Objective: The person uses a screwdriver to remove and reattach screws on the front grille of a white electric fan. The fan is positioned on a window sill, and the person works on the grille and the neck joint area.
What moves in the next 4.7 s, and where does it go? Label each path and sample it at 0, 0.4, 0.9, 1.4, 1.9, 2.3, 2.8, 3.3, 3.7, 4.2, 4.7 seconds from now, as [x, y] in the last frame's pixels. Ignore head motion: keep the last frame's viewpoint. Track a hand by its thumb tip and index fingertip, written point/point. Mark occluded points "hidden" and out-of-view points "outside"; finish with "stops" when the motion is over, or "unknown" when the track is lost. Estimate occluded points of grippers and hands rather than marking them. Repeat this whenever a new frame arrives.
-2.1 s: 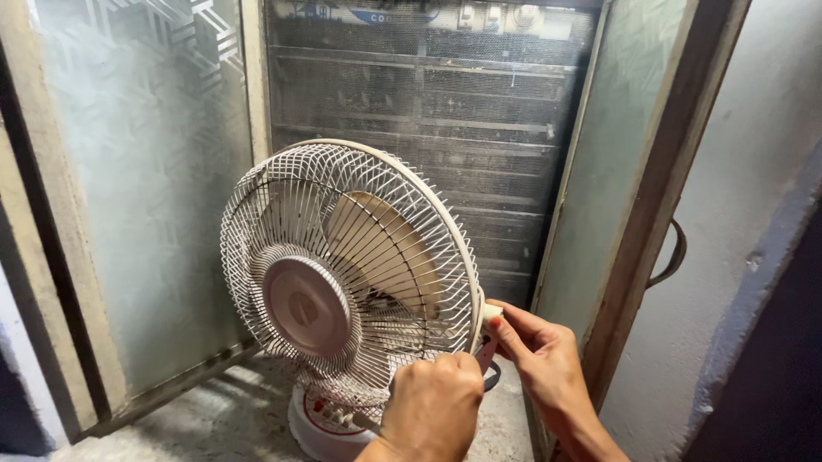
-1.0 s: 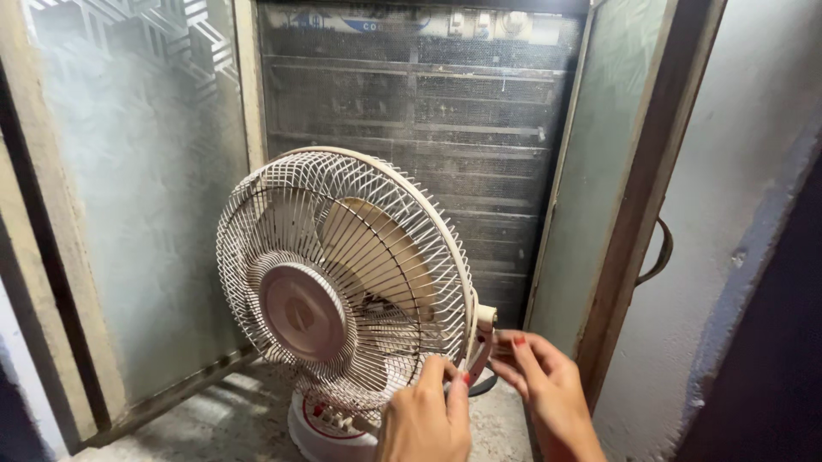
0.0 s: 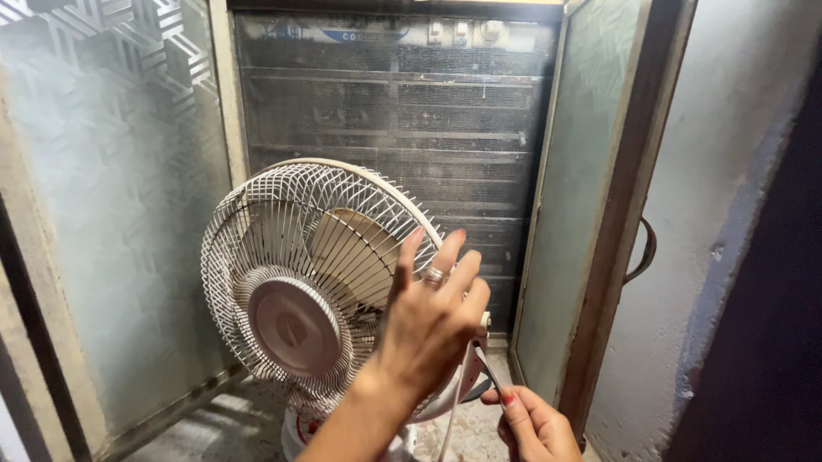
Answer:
white electric fan: [334, 305] [334, 305] [334, 305] [334, 305] [334, 305] [340, 300] [331, 292] [360, 298] [348, 358] [346, 370] [346, 367]
black-handled screwdriver: [505, 395] [498, 391] [498, 404] [512, 406] [528, 345] [517, 291] [458, 269] hidden hidden hidden hidden
left hand: [467, 299]/[467, 297] [481, 292]/[466, 291] [478, 303]/[471, 300] [463, 395]/[455, 384] [266, 289]/[226, 261] [253, 327]/[219, 317] [216, 338]/[244, 317] [219, 278]/[259, 277] [282, 265]/[266, 296] [303, 276]/[272, 302] [295, 279]/[275, 296]
right hand: [505, 393]/[487, 395] [509, 389]/[484, 398] [508, 395]/[482, 395] [516, 390]/[497, 386] [514, 344]/[503, 339] [502, 286]/[494, 286] [432, 252]/[431, 245] [508, 277]/[469, 296] [498, 372]/[469, 368] [481, 396]/[451, 400] [481, 391]/[461, 428]

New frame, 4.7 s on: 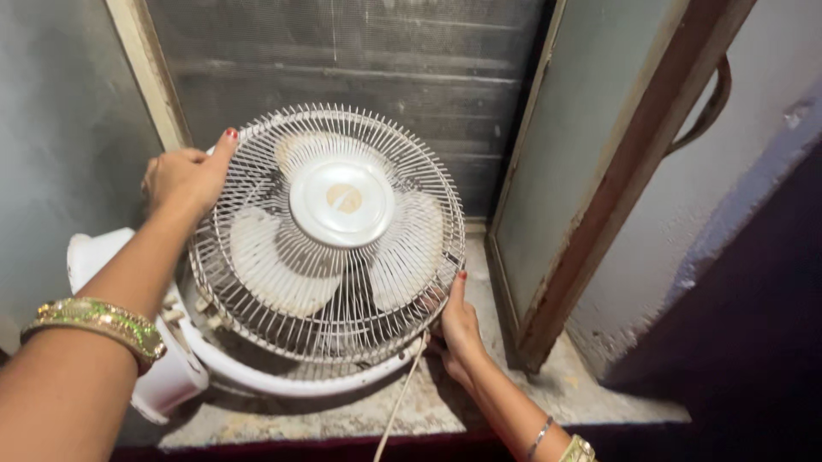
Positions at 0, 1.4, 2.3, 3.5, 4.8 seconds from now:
black-handled screwdriver: hidden [439, 375] [423, 370] [426, 362] [417, 357]
left hand: [233, 141]/[212, 163] outside/[474, 417] [403, 394]/[400, 379] [409, 374]/[413, 356] [396, 382]/[392, 362]
right hand: [464, 276]/[439, 313] [436, 387]/[429, 366] [437, 381]/[428, 367] [446, 389]/[424, 365] [423, 372]/[420, 357]

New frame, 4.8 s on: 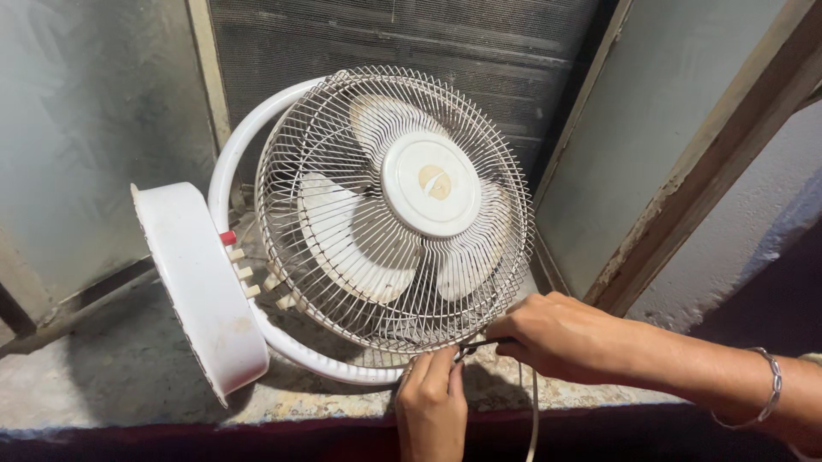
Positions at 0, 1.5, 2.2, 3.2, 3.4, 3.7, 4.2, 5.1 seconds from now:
left hand: [456, 369]/[452, 348] [463, 368]/[444, 288] [461, 368]/[438, 292] [463, 371]/[441, 295] [462, 373]/[441, 296] [462, 372]/[440, 294] [471, 358]/[454, 306] [466, 359]/[478, 339]
right hand: [501, 357]/[492, 342] [513, 347]/[504, 333] [508, 355]/[500, 344] [499, 356]/[504, 355] [497, 350]/[502, 354] [493, 358]/[501, 362] [494, 357]/[499, 355] [506, 358]/[514, 351]

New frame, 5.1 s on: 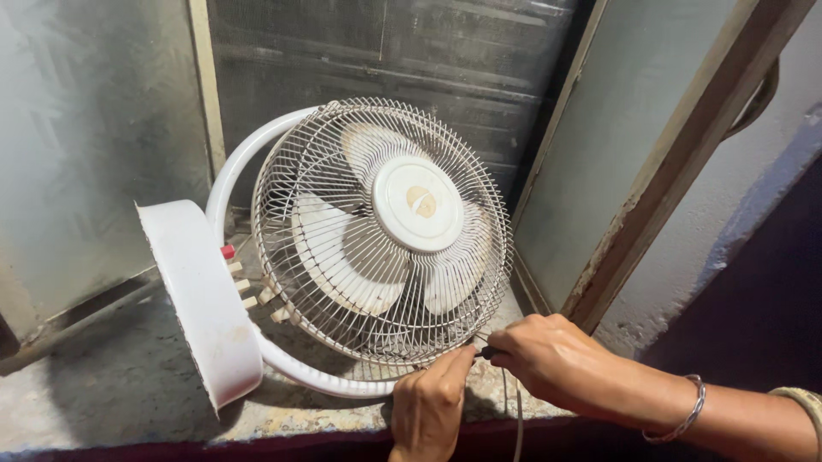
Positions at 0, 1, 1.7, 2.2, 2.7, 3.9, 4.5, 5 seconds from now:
black-handled screwdriver: [488, 352] [489, 355] [477, 355] [498, 344] [511, 335] [500, 343] [497, 344] [491, 346]
right hand: [493, 360]/[500, 354] [488, 368]/[504, 355] [484, 363]/[499, 355] [500, 350]/[504, 344] [499, 344]/[498, 317] [487, 352]/[490, 332] [480, 355]/[485, 332] [480, 361]/[480, 331]

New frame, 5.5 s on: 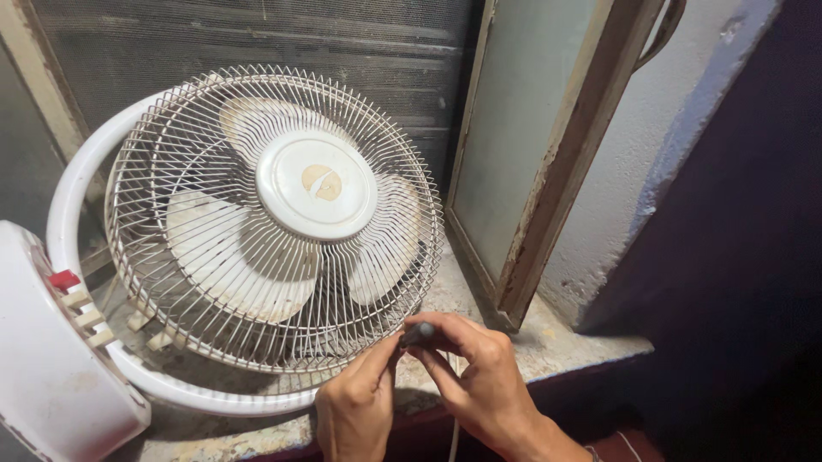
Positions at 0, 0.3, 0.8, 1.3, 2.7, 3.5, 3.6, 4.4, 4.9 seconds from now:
black-handled screwdriver: [417, 334] [432, 343] [417, 347] [420, 329] [422, 342] [412, 352] [414, 347] [438, 341] [438, 333]
left hand: [388, 358]/[393, 330] [397, 357]/[395, 340] [390, 368]/[395, 337] [385, 365]/[392, 336] [391, 368]/[388, 350] [391, 362]/[395, 336] [391, 361]/[394, 335] [398, 359]/[400, 336] [405, 364]/[392, 337]
right hand: [417, 356]/[411, 320] [406, 354]/[412, 326] [405, 363]/[405, 321] [415, 353]/[409, 317] [410, 352]/[411, 327] [415, 357]/[412, 340] [414, 357]/[413, 338] [423, 356]/[427, 329] [421, 343]/[429, 326]

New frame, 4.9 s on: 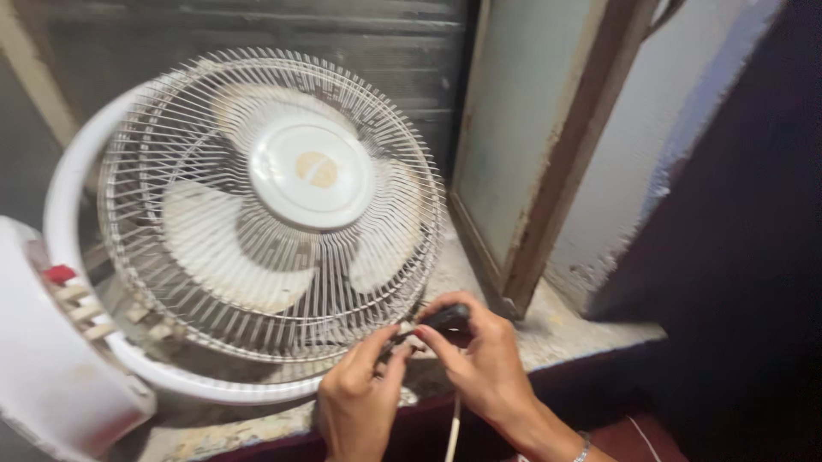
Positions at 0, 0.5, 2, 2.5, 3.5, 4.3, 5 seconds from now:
black-handled screwdriver: [437, 321] [433, 322] [431, 327] [426, 336] stops
left hand: [405, 352]/[392, 326] [401, 352]/[392, 328] [386, 360]/[401, 329] [395, 355]/[398, 328] [393, 354]/[396, 327] [399, 353]/[399, 328] [400, 351]/[398, 329]
right hand: [420, 331]/[428, 314] [412, 336]/[420, 319] [414, 343]/[414, 321] [414, 350]/[415, 324] [418, 355]/[411, 324] [410, 350]/[417, 323] [409, 351]/[413, 325]

